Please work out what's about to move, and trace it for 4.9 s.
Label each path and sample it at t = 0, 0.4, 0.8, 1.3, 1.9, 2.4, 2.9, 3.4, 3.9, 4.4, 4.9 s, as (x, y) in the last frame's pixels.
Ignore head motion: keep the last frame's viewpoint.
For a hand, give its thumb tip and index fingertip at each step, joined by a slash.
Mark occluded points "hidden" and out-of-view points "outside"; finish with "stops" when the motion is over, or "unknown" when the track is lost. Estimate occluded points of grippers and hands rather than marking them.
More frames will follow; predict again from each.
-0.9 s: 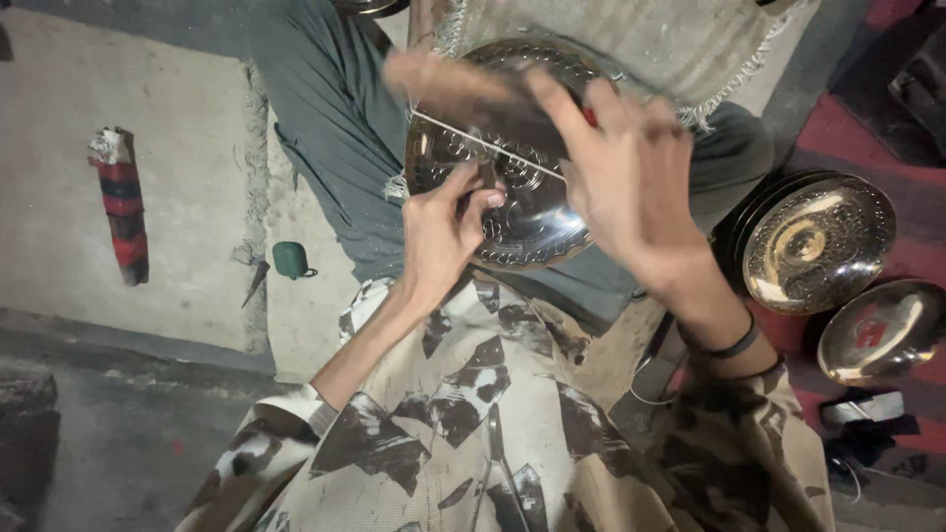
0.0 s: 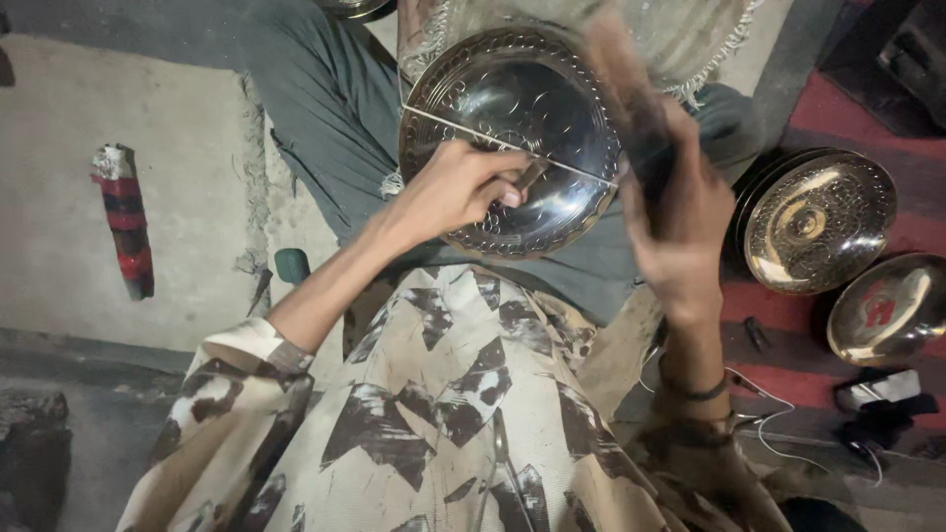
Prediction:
wooden mallet stick: (639, 118) (663, 167) (641, 167) (663, 159) (662, 166) (727, 174) (662, 235) (633, 251) (598, 212) (547, 123) (538, 102)
small metal chisel: (528, 176) (402, 55) (384, 78) (374, 80) (379, 82) (418, 127) (536, 202) (534, 219) (522, 187) (483, 172) (469, 170)
left hand: (507, 188)/(533, 170) (412, 98)/(417, 66) (389, 116)/(393, 79) (386, 114)/(386, 75) (395, 110)/(392, 78) (440, 147)/(445, 115) (508, 203)/(546, 198) (504, 222)/(533, 217) (501, 195)/(526, 180) (479, 187)/(482, 152) (475, 188)/(465, 164)
right hand: (620, 187)/(630, 129) (613, 210)/(650, 204) (580, 202)/(618, 192) (584, 200)/(637, 174) (589, 203)/(635, 189) (657, 193)/(725, 190) (603, 254)/(646, 232) (602, 261)/(657, 255) (596, 240)/(626, 183) (586, 165)/(561, 97) (588, 148)/(567, 73)

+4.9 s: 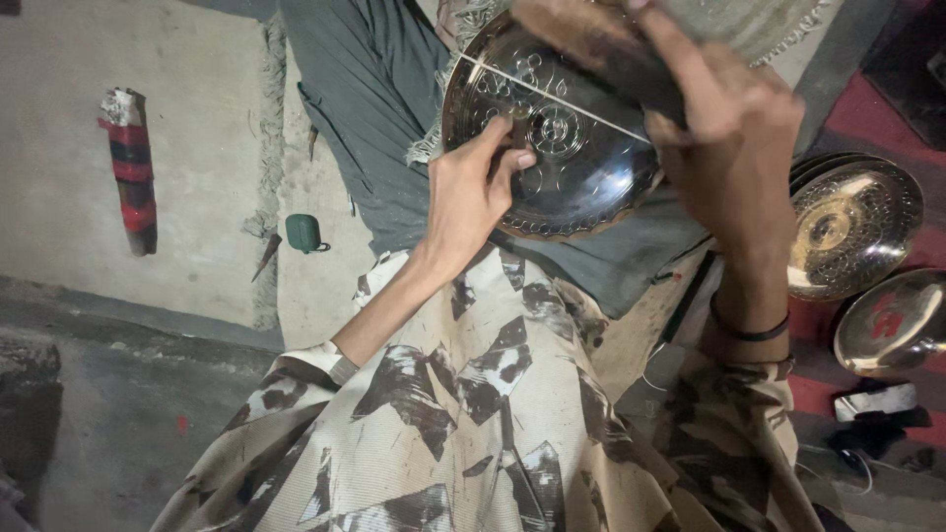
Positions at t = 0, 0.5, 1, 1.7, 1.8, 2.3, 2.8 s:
wooden mallet stick: (613, 56) (631, 88) (652, 214) (685, 186) (710, 152) (718, 205) (697, 229)
small metal chisel: (519, 133) (552, 130) (579, 182) (578, 135) (584, 130) (593, 168) (603, 194)
left hand: (523, 152)/(516, 125) (538, 149)/(553, 120) (552, 182)/(588, 173) (559, 154)/(585, 129) (561, 161)/(585, 129) (570, 195)/(609, 162) (568, 190)/(608, 192)
right hand: (657, 113)/(659, 21) (648, 151)/(665, 72) (621, 237)/(676, 191) (616, 216)/(656, 197) (643, 183)/(718, 169) (657, 193)/(678, 187) (639, 238)/(679, 222)

